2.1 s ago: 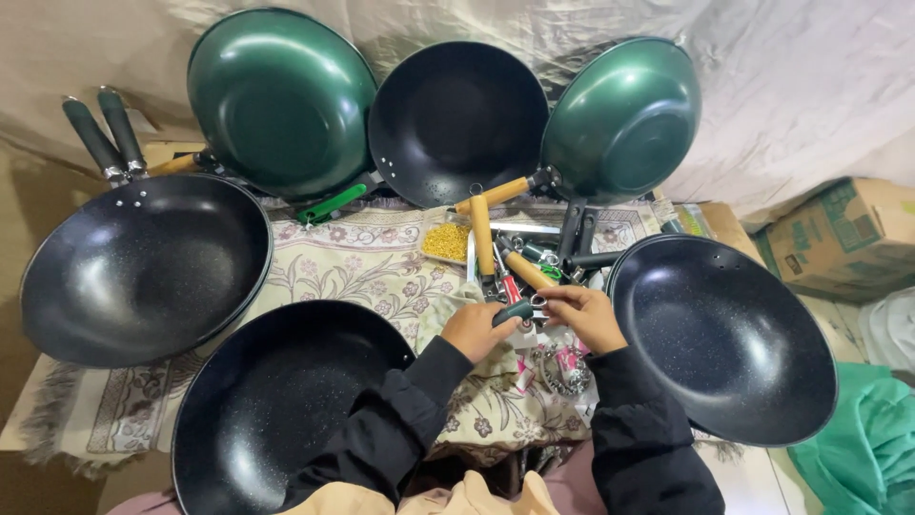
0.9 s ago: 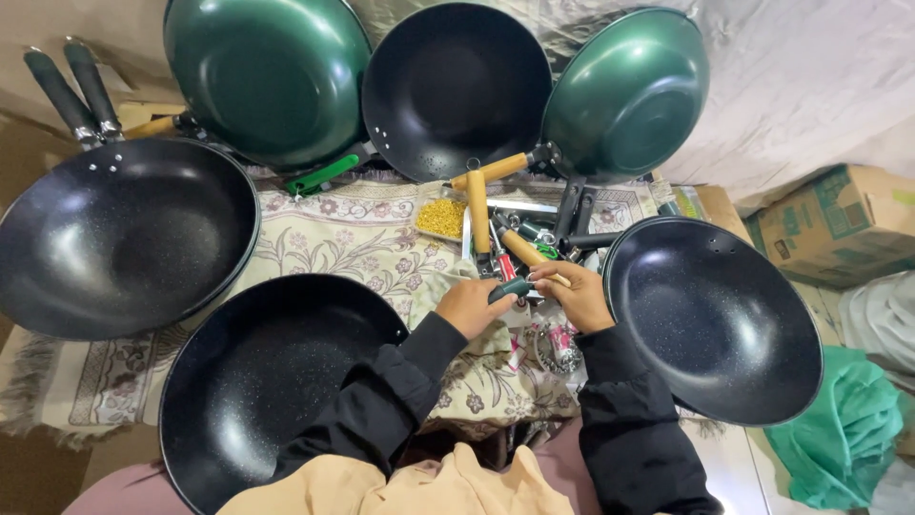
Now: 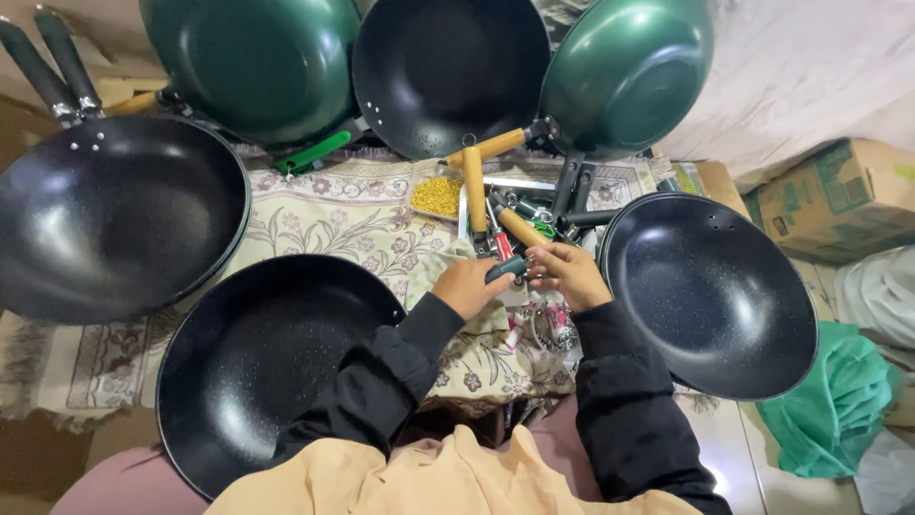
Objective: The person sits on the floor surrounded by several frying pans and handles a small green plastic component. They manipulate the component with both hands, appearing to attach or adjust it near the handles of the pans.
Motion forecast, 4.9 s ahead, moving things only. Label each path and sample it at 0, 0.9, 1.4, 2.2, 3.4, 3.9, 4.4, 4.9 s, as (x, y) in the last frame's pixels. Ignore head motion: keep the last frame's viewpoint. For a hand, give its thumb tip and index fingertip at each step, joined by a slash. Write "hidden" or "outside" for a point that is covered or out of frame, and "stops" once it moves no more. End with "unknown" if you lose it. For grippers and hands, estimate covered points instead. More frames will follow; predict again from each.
right hand: (534, 250)/(530, 252) (532, 257)/(528, 250) (532, 269)/(531, 246) (535, 259)/(536, 244) (537, 258)/(532, 249) (541, 253)/(540, 245) (540, 257)/(539, 249) (539, 262)/(534, 248)

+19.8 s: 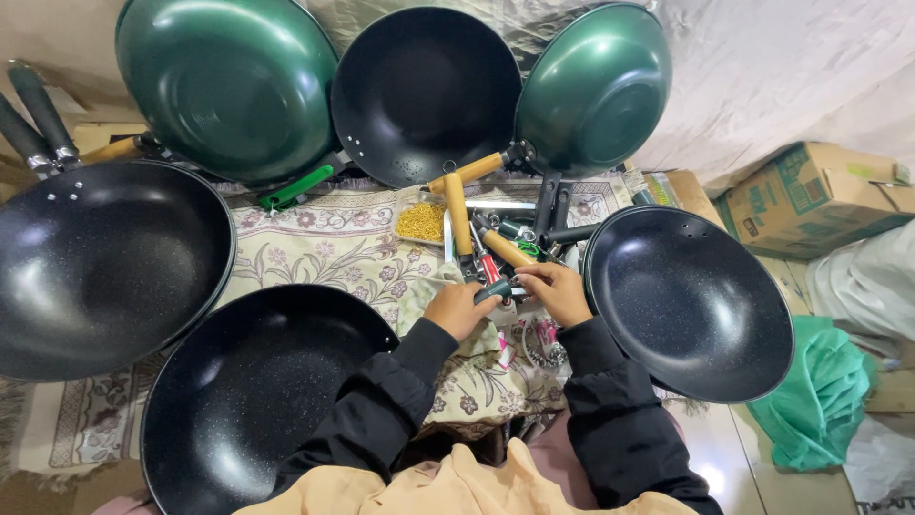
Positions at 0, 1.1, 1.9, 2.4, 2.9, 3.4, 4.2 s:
left hand: (497, 298)/(484, 295) (500, 303)/(486, 298) (498, 301)/(484, 294) (484, 321)/(471, 300) (438, 337)/(423, 327) (440, 332)/(425, 324) (440, 329)/(426, 319)
right hand: (521, 276)/(519, 269) (526, 278)/(517, 270) (521, 296)/(513, 272) (515, 280)/(512, 274) (518, 277)/(512, 267) (514, 271)/(508, 266) (521, 278)/(515, 266)

